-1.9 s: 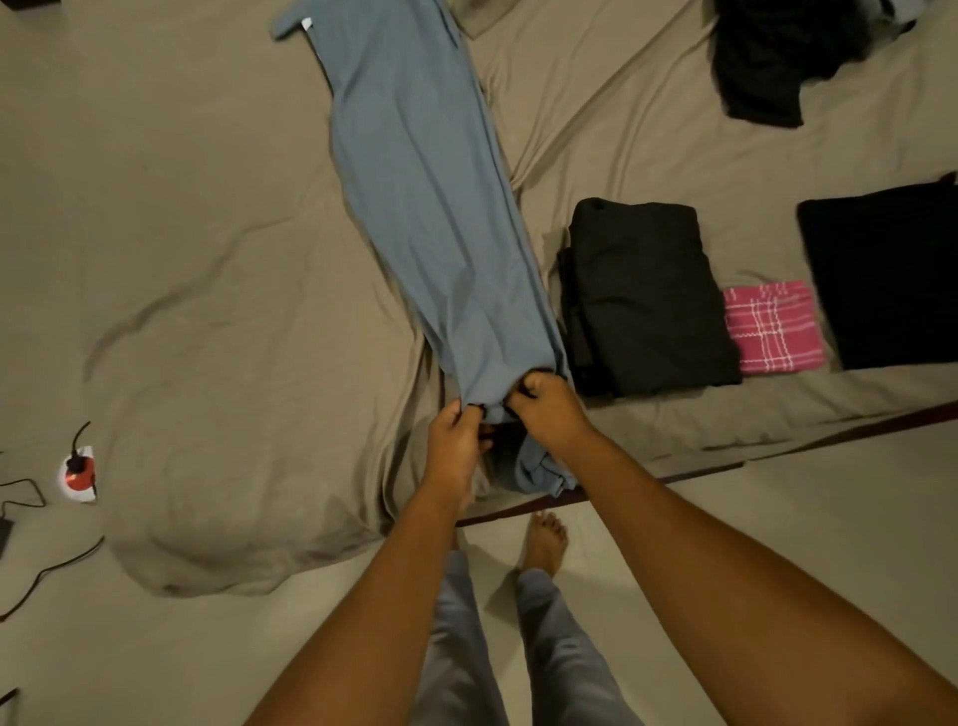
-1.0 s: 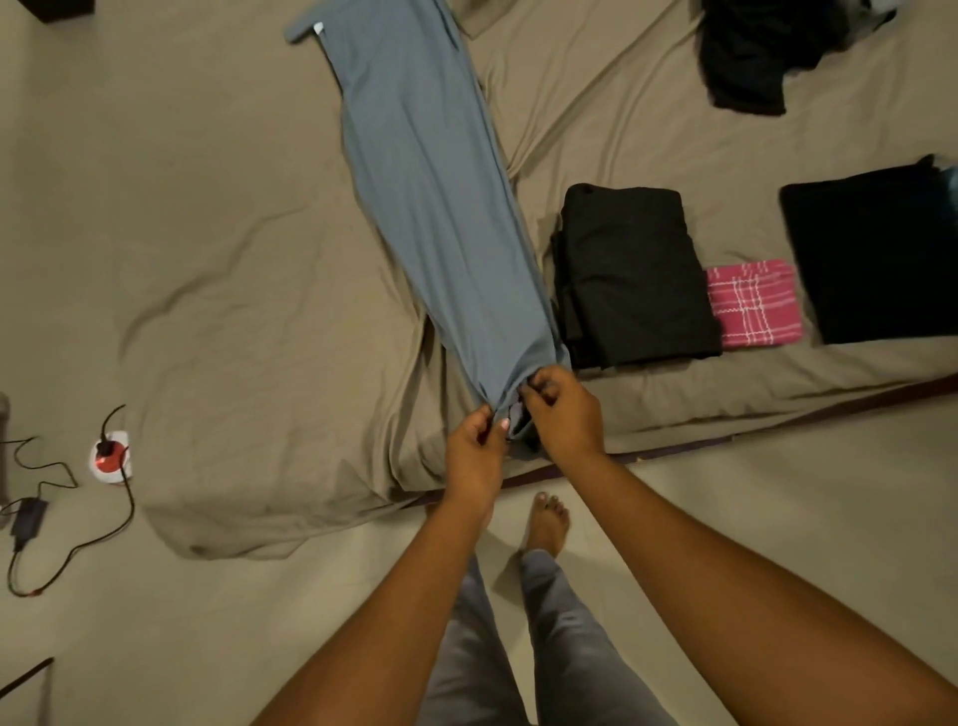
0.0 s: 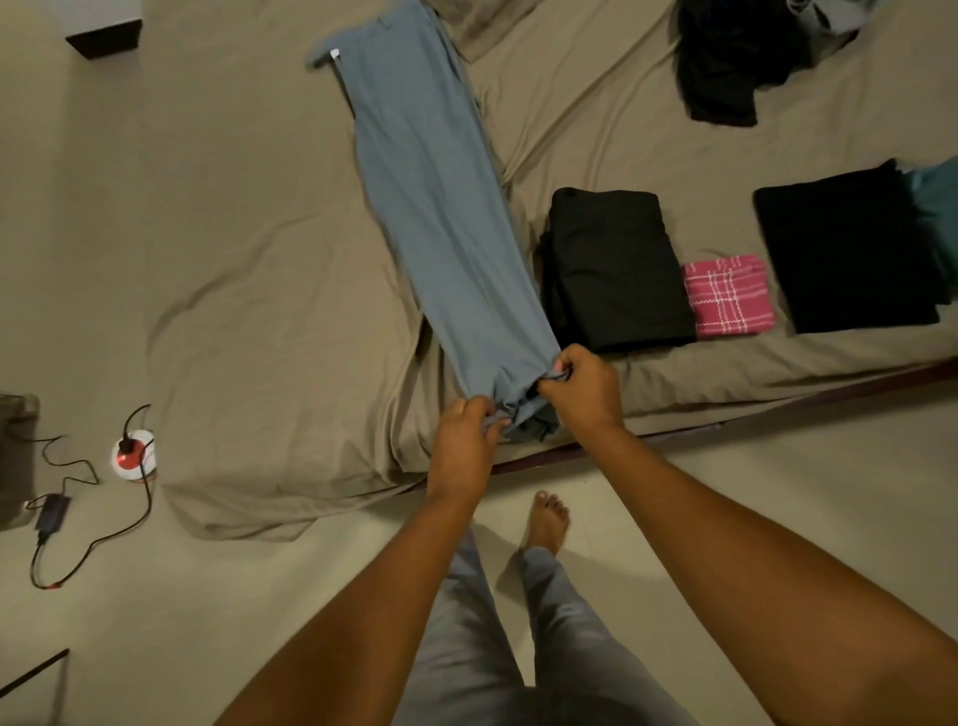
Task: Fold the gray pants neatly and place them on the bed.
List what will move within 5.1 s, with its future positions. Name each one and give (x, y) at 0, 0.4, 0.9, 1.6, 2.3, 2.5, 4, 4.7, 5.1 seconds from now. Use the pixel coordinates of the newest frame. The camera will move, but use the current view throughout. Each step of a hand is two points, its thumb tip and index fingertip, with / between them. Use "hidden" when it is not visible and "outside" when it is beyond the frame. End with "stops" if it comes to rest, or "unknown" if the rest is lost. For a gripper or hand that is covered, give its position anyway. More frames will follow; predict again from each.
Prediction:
blue-gray pants: (442, 210) (442, 212) (443, 211) (448, 209) (455, 227) (455, 233) (450, 226) stops
left hand: (501, 418)/(489, 412) (468, 408)/(476, 401) (500, 411)/(494, 408) (498, 395)/(499, 410) (495, 436)/(503, 430) (514, 431)/(519, 433) (543, 427)/(526, 416) (511, 436)/(514, 439) (505, 432)/(501, 428)
right hand: (545, 384)/(556, 378) (565, 395)/(556, 386) (526, 391)/(540, 378) (528, 378)/(548, 376) (567, 438)/(567, 432) (568, 456)/(577, 438) (555, 432)/(539, 441) (534, 443)/(543, 421) (542, 435)/(548, 438)

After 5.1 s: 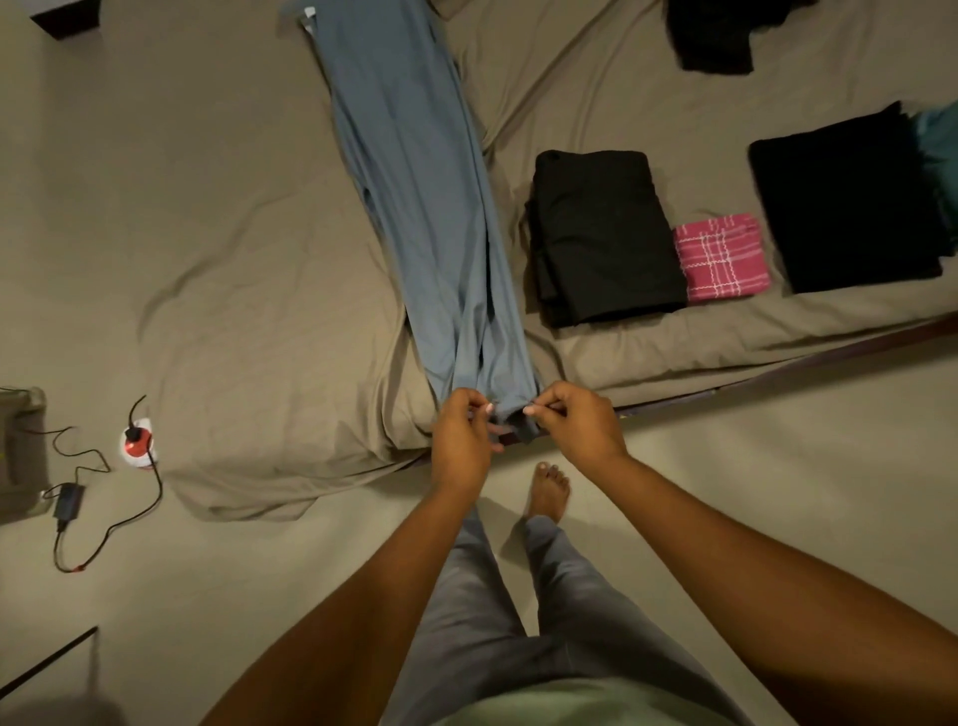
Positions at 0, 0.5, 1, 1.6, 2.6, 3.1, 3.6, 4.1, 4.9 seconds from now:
blue-gray pants: (428, 195) (431, 200) (428, 198) (431, 201) (435, 211) (434, 212) (442, 220) (448, 222) (441, 215)
left hand: (493, 406)/(487, 404) (494, 401)/(497, 395) (506, 395)/(499, 421) (485, 427)/(494, 423) (510, 490)/(499, 486) (496, 419)/(496, 409) (519, 399)/(512, 414) (499, 439)/(496, 434) (463, 352)/(447, 356)
right hand: (530, 408)/(536, 411) (554, 385)/(548, 400) (529, 402)/(549, 388) (574, 404)/(574, 397) (607, 480)/(603, 475) (482, 371)/(494, 393) (539, 374)/(543, 389) (549, 404)/(561, 413) (518, 313)/(519, 318)

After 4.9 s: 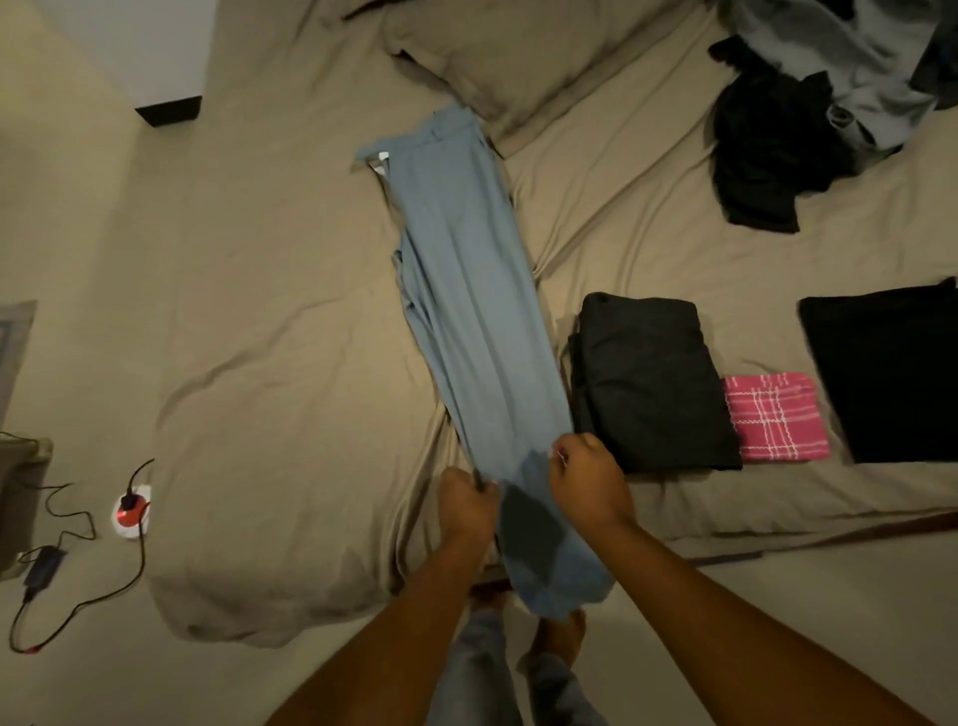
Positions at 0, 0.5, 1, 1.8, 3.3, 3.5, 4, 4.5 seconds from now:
blue-gray pants: (482, 337) (489, 325) (479, 330) (443, 295) (327, 209) (372, 364) (388, 387) (409, 391)
left hand: (491, 482)/(474, 485) (446, 317)/(428, 329) (425, 331)/(432, 340) (284, 146)/(305, 148) (194, 310)/(183, 346) (309, 482)/(294, 506) (323, 457)/(296, 435) (358, 375)/(332, 352)
right hand: (555, 454)/(556, 458) (516, 306)/(535, 310) (501, 304)/(504, 319) (453, 85)/(449, 114) (357, 301)/(386, 344) (405, 480)/(418, 497) (432, 438)/(463, 431) (420, 378)/(446, 341)

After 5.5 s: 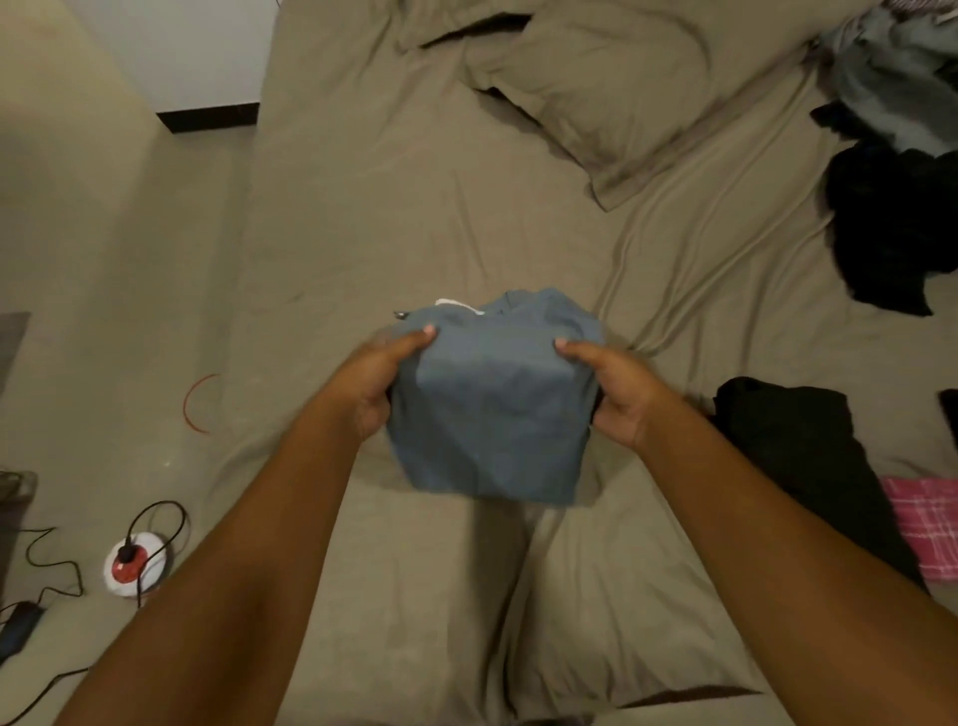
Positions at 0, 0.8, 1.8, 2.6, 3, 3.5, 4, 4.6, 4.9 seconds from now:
blue-gray pants: (494, 397) (491, 515) (528, 564) (899, 652) outside (855, 503) (819, 492) (841, 486) (823, 443)
left hand: (438, 322)/(443, 328) (448, 570)/(440, 564) (468, 533)/(455, 501) (864, 548)/(831, 503) (947, 465)/outside (810, 411)/(791, 367) (842, 500)/(832, 444) (888, 521)/(861, 453) outside/(955, 378)
right hand: (553, 337)/(546, 335) (552, 547)/(558, 532) (602, 560)/(611, 533) outside/(957, 649) outside (949, 619)/outside (848, 568)/(850, 495) (899, 533)/(895, 512) outside

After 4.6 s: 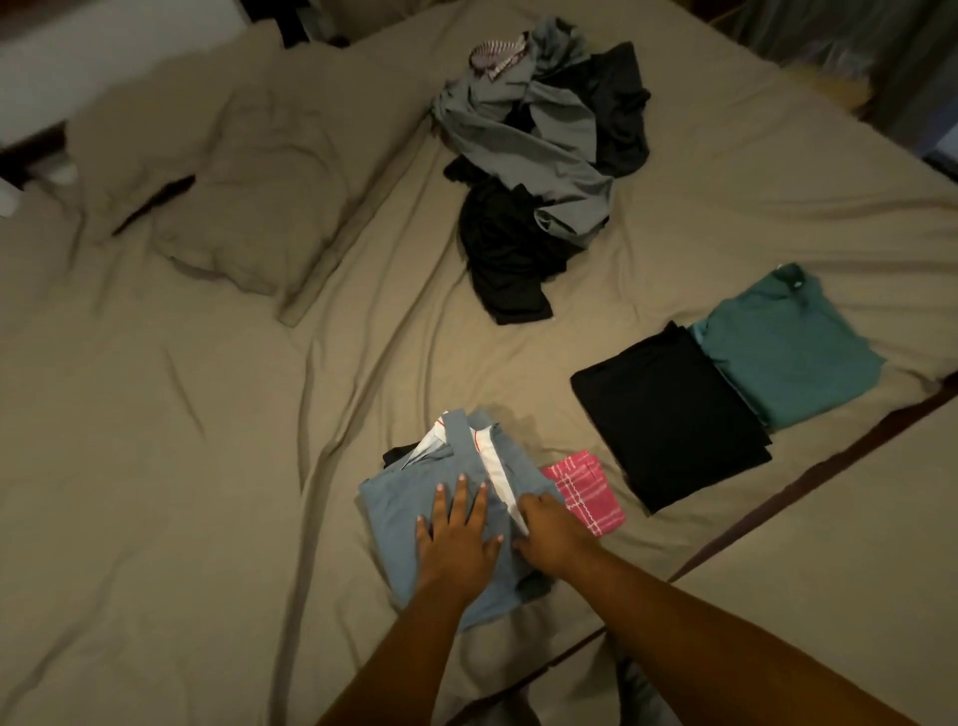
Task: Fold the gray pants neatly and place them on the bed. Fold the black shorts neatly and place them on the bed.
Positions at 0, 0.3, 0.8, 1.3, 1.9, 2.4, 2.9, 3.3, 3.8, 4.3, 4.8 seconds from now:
blue-gray pants: (452, 516) (432, 488) stops
black shorts: (509, 247) (509, 247) (509, 247) (519, 244) (585, 288) (869, 245) outside outside hidden hidden hidden
left hand: (499, 525)/(476, 476) (547, 441)/(507, 395) (555, 328)/(535, 271) (520, 274)/(514, 282) (599, 300)/(609, 327) (830, 218)/(847, 156) unknown
right hand: (511, 531)/(517, 510) (588, 424)/(590, 389) (588, 340)/(565, 295) (587, 351)/(565, 309) (630, 237)/(580, 258) outside unknown

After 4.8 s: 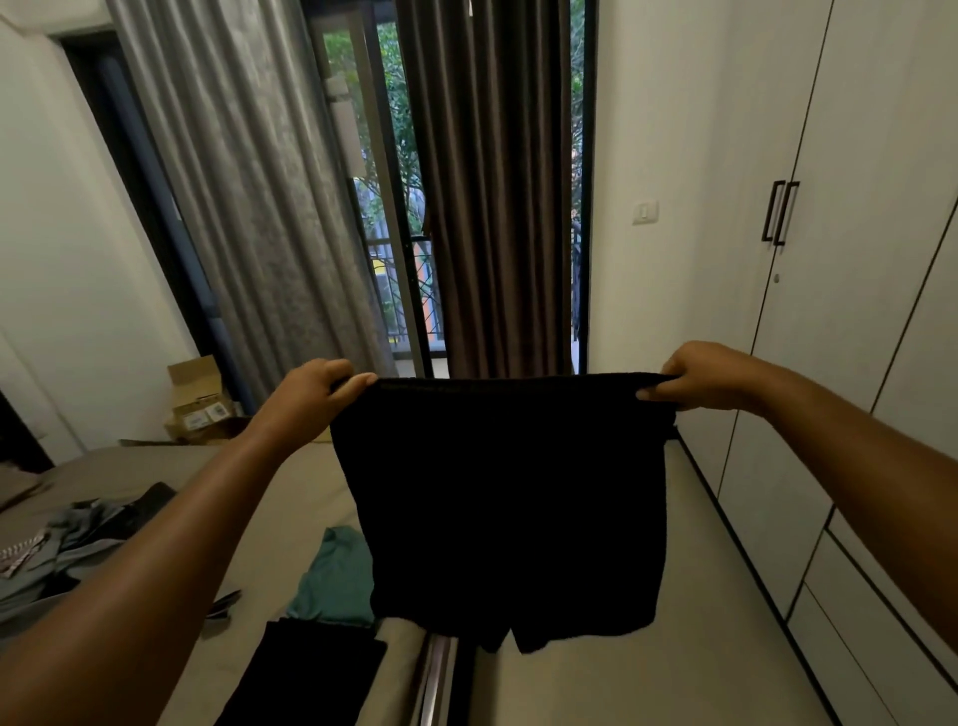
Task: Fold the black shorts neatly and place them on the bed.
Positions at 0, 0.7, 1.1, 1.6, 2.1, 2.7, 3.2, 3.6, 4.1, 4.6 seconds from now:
black shorts: (509, 506) (521, 540) (508, 493) (536, 513) (507, 529) (491, 569) (344, 580) (204, 710) outside hidden
left hand: (369, 378)/(352, 402) (429, 376)/(428, 379) (504, 304)/(516, 340) (488, 445)/(479, 427) (452, 452)/(441, 445) (423, 463)/(419, 460) (269, 507)/(253, 491) (59, 646)/(62, 602) unknown
right hand: (639, 389)/(662, 405) (557, 370)/(548, 373) (494, 362)/(493, 360) (535, 347)/(523, 351) (554, 400)/(537, 403) (526, 419)/(511, 419) (408, 458)/(387, 457) (272, 531)/(237, 531) outside unknown

